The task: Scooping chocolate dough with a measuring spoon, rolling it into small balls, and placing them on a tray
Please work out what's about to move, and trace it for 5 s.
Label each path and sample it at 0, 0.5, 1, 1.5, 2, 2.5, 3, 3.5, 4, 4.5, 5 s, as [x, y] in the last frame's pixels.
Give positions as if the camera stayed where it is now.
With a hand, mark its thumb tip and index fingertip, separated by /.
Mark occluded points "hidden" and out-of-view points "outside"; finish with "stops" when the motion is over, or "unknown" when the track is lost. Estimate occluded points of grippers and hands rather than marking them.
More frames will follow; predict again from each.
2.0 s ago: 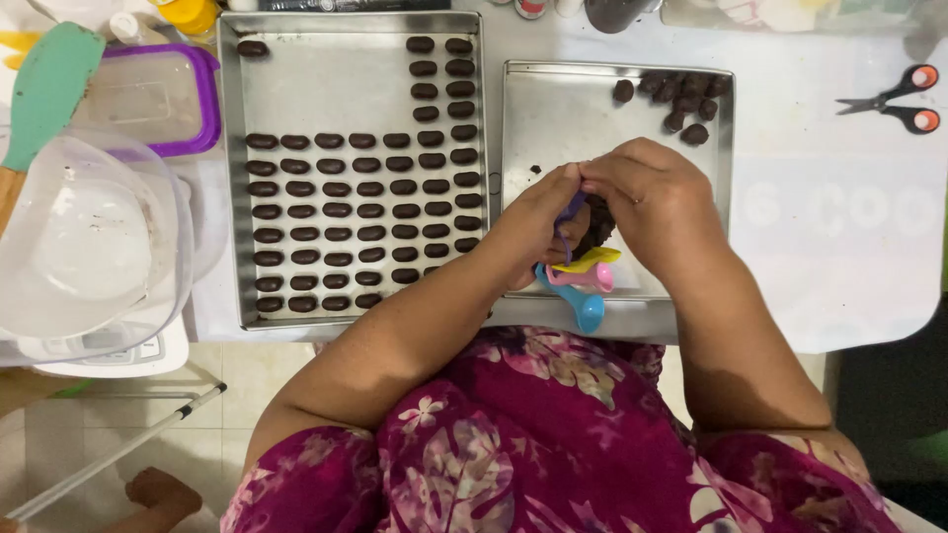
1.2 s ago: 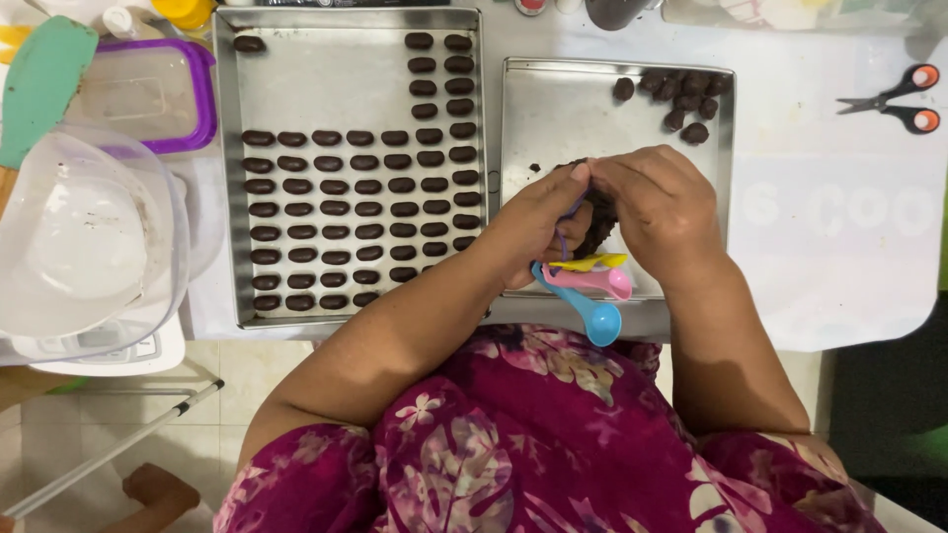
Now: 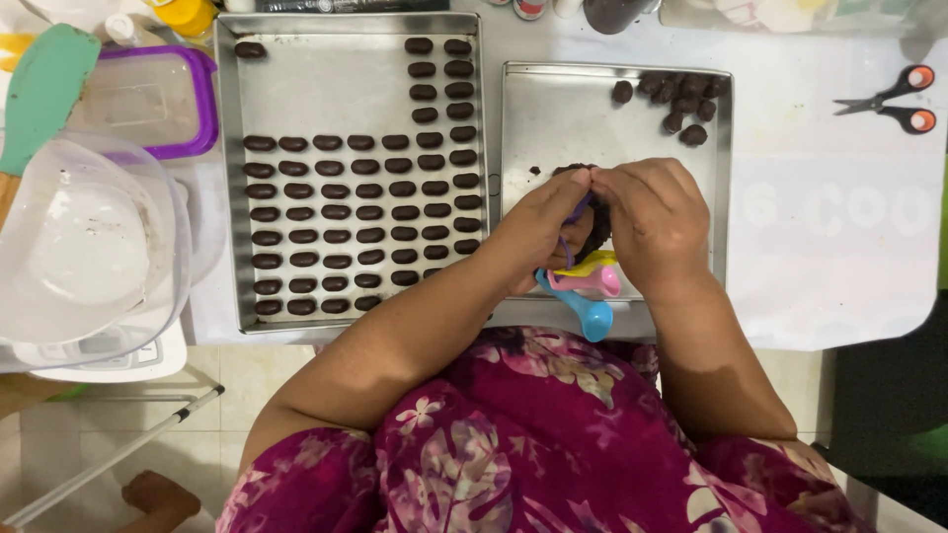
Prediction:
small chocolate dough ball: [585, 171] [585, 172] [582, 173] [588, 174] [588, 172] [585, 172] [598, 168] [651, 139] [701, 112] stops
left hand: [584, 173]/[603, 189] [560, 151]/[610, 191] [569, 165]/[593, 203] [583, 169]/[598, 188] [579, 167]/[596, 187] [564, 154]/[591, 199] [567, 152]/[585, 208] [569, 155]/[619, 195] [561, 151]/[607, 186] stops
right hand: [601, 175]/[594, 176] [600, 207]/[607, 201] [583, 180]/[585, 175] [590, 172]/[605, 164] [591, 172]/[605, 163] [583, 173]/[588, 164] [604, 159]/[592, 154] [668, 131]/[672, 115] [649, 181]/[646, 143] [607, 199]/[610, 192] [660, 161]/[650, 142]

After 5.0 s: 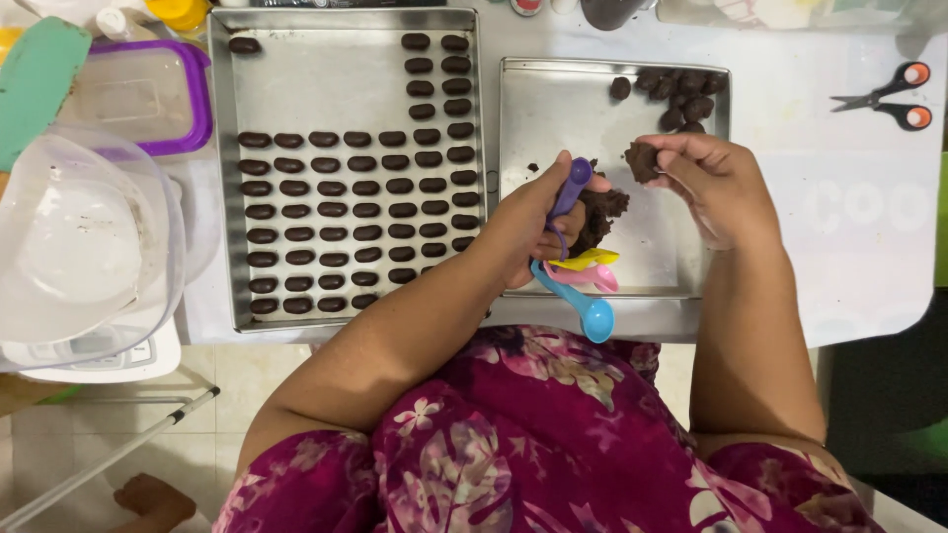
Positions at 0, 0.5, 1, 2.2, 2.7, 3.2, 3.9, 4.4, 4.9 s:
small chocolate dough ball: [641, 161] [597, 179] hidden [586, 173] [585, 171] [580, 165] [592, 173] [590, 173] [588, 180]
left hand: [565, 152]/[608, 187] [577, 159]/[566, 219] [577, 164]/[594, 186] [568, 157]/[585, 202] [573, 155]/[591, 194] [553, 145]/[602, 191] [580, 138]/[576, 218] [565, 158]/[585, 208] [560, 146]/[601, 192]
right hand: [658, 158]/[648, 139] [600, 199]/[585, 158] [587, 173]/[585, 168] [585, 180]/[592, 162] [595, 167]/[597, 169] [594, 206]/[605, 191] [627, 146]/[613, 156] [601, 172]/[611, 136] [574, 190]/[583, 159]

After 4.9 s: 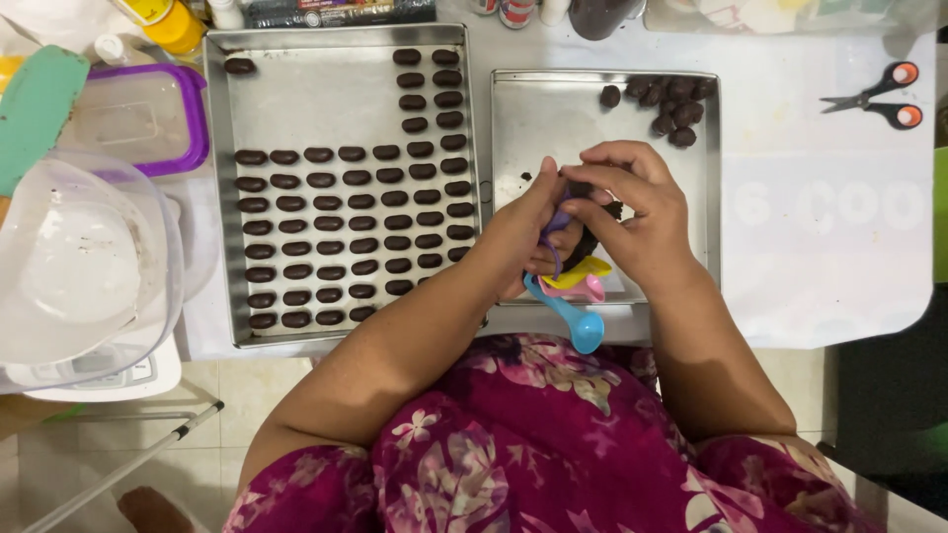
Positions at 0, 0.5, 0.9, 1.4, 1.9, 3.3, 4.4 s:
small chocolate dough ball: [576, 188] [573, 179] [587, 184] hidden hidden [706, 101] [706, 101]
small chocolate dough ball: hidden hidden hidden hidden hidden [626, 175] [590, 183]
left hand: [548, 155]/[591, 199] [556, 165]/[588, 208] [559, 162]/[585, 211] [561, 161]/[606, 208] [546, 155]/[592, 189] [551, 160]/[595, 191] [573, 172]/[585, 190]
right hand: [563, 198]/[571, 167] [570, 186]/[575, 177] [579, 184]/[578, 168] [635, 155]/[642, 121] [717, 98]/[715, 75] [642, 182]/[633, 165] [582, 190]/[584, 166]

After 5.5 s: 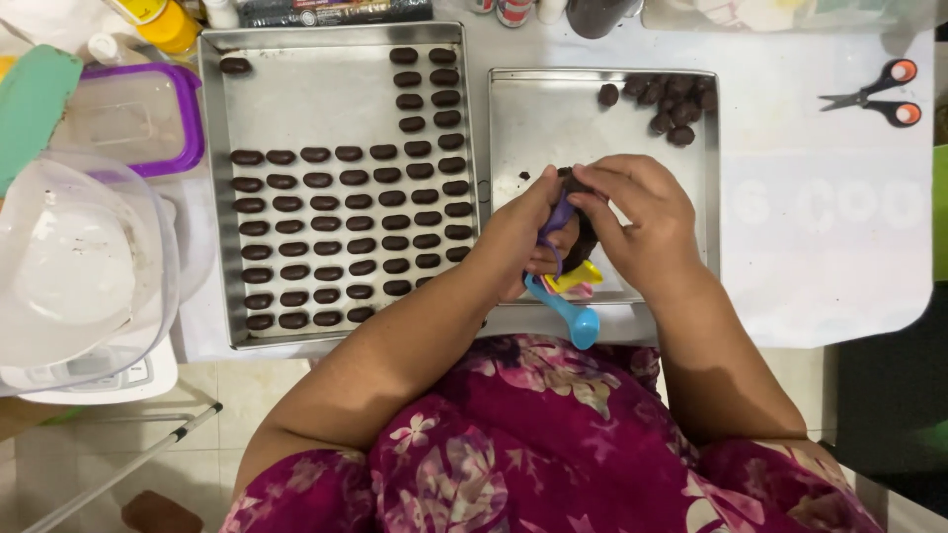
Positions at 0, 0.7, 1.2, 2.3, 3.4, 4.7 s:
left hand: [552, 171]/[577, 206] [566, 170]/[581, 198] [568, 170]/[584, 195] [567, 171]/[585, 209] [530, 156]/[589, 200] [558, 168]/[572, 216]

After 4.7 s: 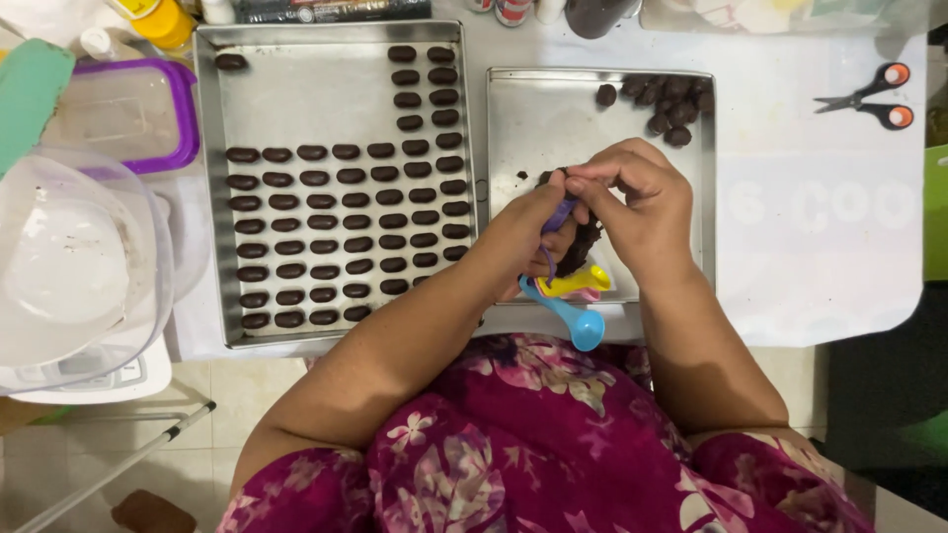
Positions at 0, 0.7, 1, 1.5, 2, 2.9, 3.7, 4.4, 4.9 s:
small chocolate dough ball: [569, 182] [575, 185] [576, 179] [604, 144] [630, 110] stops
small chocolate dough ball: hidden hidden hidden hidden hidden [611, 181] [590, 178] [568, 175] [562, 177]
left hand: [557, 167]/[571, 215] [543, 156]/[575, 212] [542, 155]/[573, 209] [546, 161]/[596, 213] [542, 156]/[590, 205] [543, 158]/[585, 205] [563, 169]/[579, 205] [529, 147]/[585, 200] [543, 159]/[578, 207]
right hand: [570, 179]/[575, 172] [559, 201]/[571, 160] [579, 172]/[573, 165] [617, 146]/[600, 131] [665, 101]/[643, 79] [613, 185]/[613, 160] [570, 191]/[572, 181] [589, 203]/[587, 203] [567, 188]/[562, 184]

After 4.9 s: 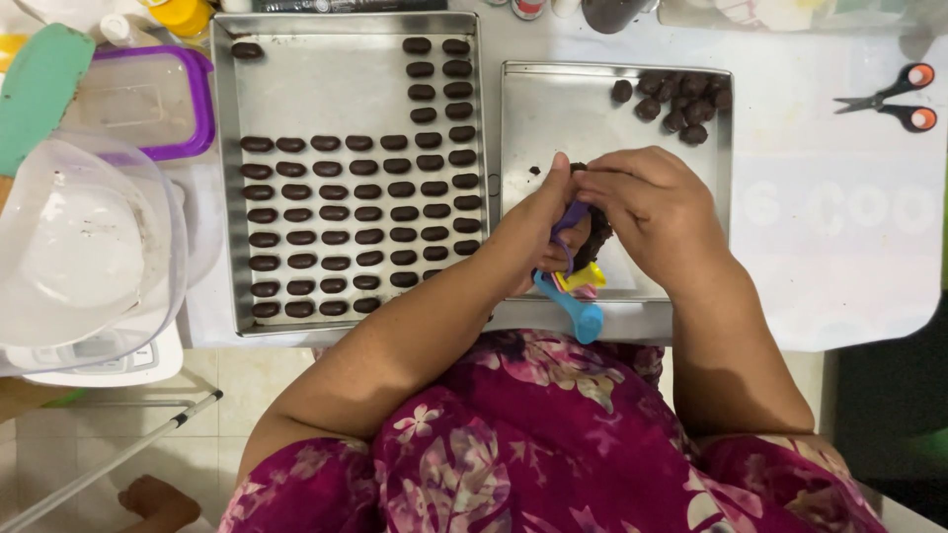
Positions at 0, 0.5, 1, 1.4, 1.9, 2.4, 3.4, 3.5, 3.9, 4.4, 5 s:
small chocolate dough ball: [578, 173] [583, 172] [588, 172] [595, 178] [593, 181] [595, 180] [597, 177] [603, 177] [668, 75] [659, 71] [659, 71]
left hand: [559, 154]/[592, 205] [584, 167]/[591, 208] [552, 147]/[605, 193] [556, 151]/[605, 202] [580, 175]/[593, 216] [571, 158]/[587, 213] [574, 163]/[585, 222] [575, 166]/[589, 222] [571, 160]/[616, 204] [560, 154]/[599, 196] [563, 155]/[598, 199]
right hand: [583, 184]/[577, 180] [600, 183]/[592, 178] [610, 197]/[604, 193] [599, 181]/[604, 161] [598, 179]/[604, 170] [580, 183]/[585, 173] [592, 179]/[581, 160] [590, 182]/[581, 157] [681, 79]/[666, 66] [613, 202]/[579, 164] [615, 200]/[588, 175]

